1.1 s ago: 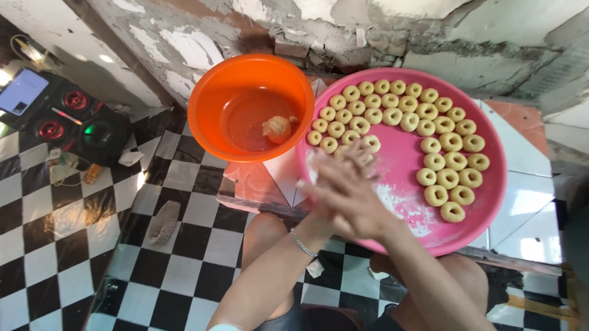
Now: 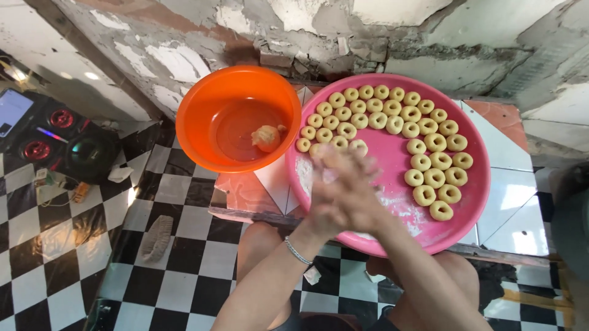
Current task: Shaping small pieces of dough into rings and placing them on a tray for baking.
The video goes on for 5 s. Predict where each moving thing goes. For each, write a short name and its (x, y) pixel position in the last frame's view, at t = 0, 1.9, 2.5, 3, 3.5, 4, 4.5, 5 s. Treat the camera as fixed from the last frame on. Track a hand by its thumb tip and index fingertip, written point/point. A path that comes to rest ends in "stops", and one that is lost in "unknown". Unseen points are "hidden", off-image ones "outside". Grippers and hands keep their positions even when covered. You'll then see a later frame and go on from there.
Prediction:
left hand: (321, 185)/(339, 148) (302, 170)/(324, 138) (295, 164)/(333, 140) (300, 168)/(324, 136) (285, 151)/(346, 138) (288, 153)/(353, 141) (302, 148)/(366, 150) (309, 191)/(325, 162)
right hand: (327, 203)/(316, 165) (324, 195)/(317, 167) (314, 206)/(300, 180) (321, 200)/(312, 174) (327, 203)/(306, 182) (336, 195)/(321, 156) (326, 209)/(318, 166) (374, 204)/(354, 144)

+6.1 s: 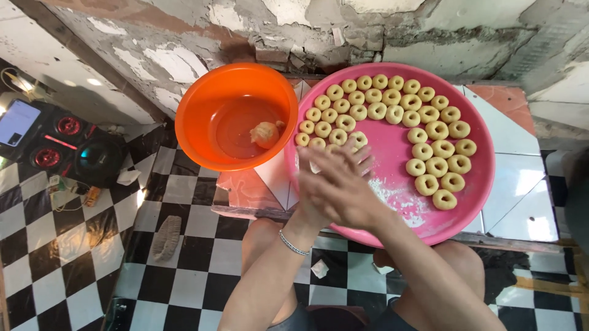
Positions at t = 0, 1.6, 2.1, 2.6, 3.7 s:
left hand: (280, 184)/(276, 143) (281, 149)/(342, 131) (302, 167)/(326, 143) (293, 149)/(345, 132) (308, 149)/(366, 141)
right hand: (314, 193)/(301, 170) (312, 214)/(288, 188) (313, 198)/(299, 170) (323, 190)/(309, 167) (327, 190)/(310, 170)

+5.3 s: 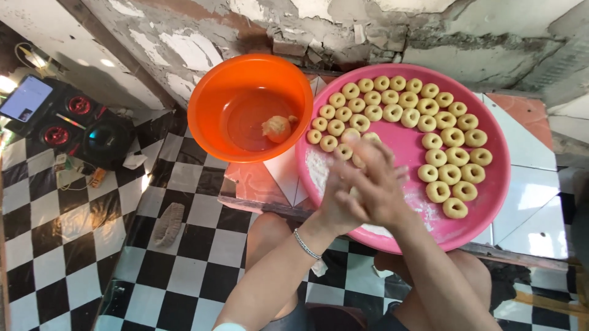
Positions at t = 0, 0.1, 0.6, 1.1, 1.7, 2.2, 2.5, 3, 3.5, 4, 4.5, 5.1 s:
small pale dough piece: (354, 194) hidden hidden hidden (351, 188) hidden hidden hidden (324, 179) (316, 176) (314, 178) (343, 193)
left hand: (361, 166)/(376, 145) (327, 142)/(379, 136) (325, 164)/(358, 139) (310, 145)/(365, 131) (307, 147)/(366, 144) (306, 140)/(364, 137) (325, 175)/(343, 142) (322, 159)/(365, 136) (267, 140)/(337, 118) (265, 141)/(328, 117) (268, 141)/(333, 121) (306, 145)/(366, 137)
right hand: (337, 196)/(330, 164) (330, 190)/(319, 164) (338, 193)/(324, 168) (337, 198)/(325, 179) (334, 192)/(325, 164) (326, 197)/(312, 176) (334, 193)/(321, 172) (344, 189)/(331, 165) (347, 184)/(338, 172) (315, 195)/(316, 157) (306, 205)/(305, 165) (323, 204)/(322, 155)

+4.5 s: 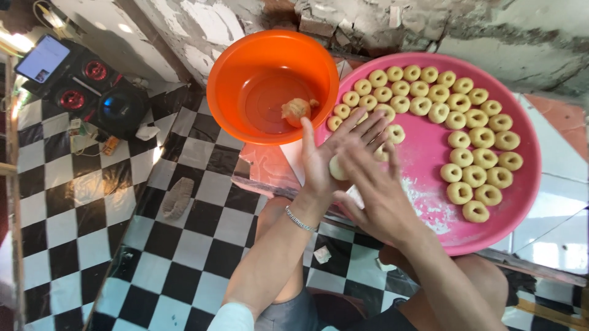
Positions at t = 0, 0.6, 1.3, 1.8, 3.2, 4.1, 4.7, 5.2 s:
small pale dough piece: (340, 167) (368, 186) (368, 186) (353, 177) (339, 166) (339, 168) (339, 167) (339, 173)
left hand: (295, 123)/(365, 108) (333, 131)/(399, 129) (341, 128)/(398, 128) (293, 132)/(372, 105) (286, 122)/(360, 102) (287, 126)/(358, 101) (283, 123)/(357, 96) (299, 138)/(371, 106)
right hand: (328, 194)/(333, 153) (348, 195)/(352, 144) (347, 206)/(344, 148) (368, 186)/(368, 151) (354, 177)/(351, 162) (362, 178)/(343, 173) (365, 182)/(342, 175) (360, 184)/(338, 177)

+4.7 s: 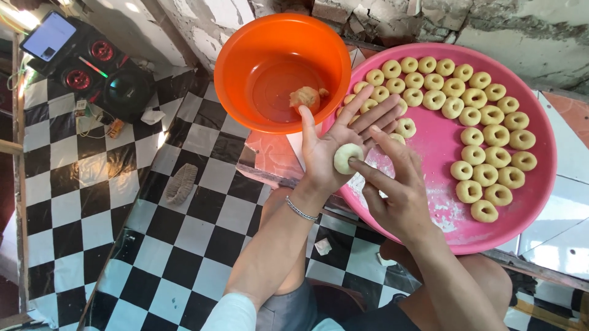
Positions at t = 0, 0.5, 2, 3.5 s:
small pale dough piece: (348, 158) (348, 164) (360, 153) (373, 159)
left hand: (293, 110)/(371, 84) (309, 126)/(385, 96) (324, 120)/(392, 106) (331, 118)/(398, 118)
right hand: (374, 175)/(351, 166) (369, 177)/(346, 168) (367, 168)/(358, 157) (377, 167)/(376, 160)

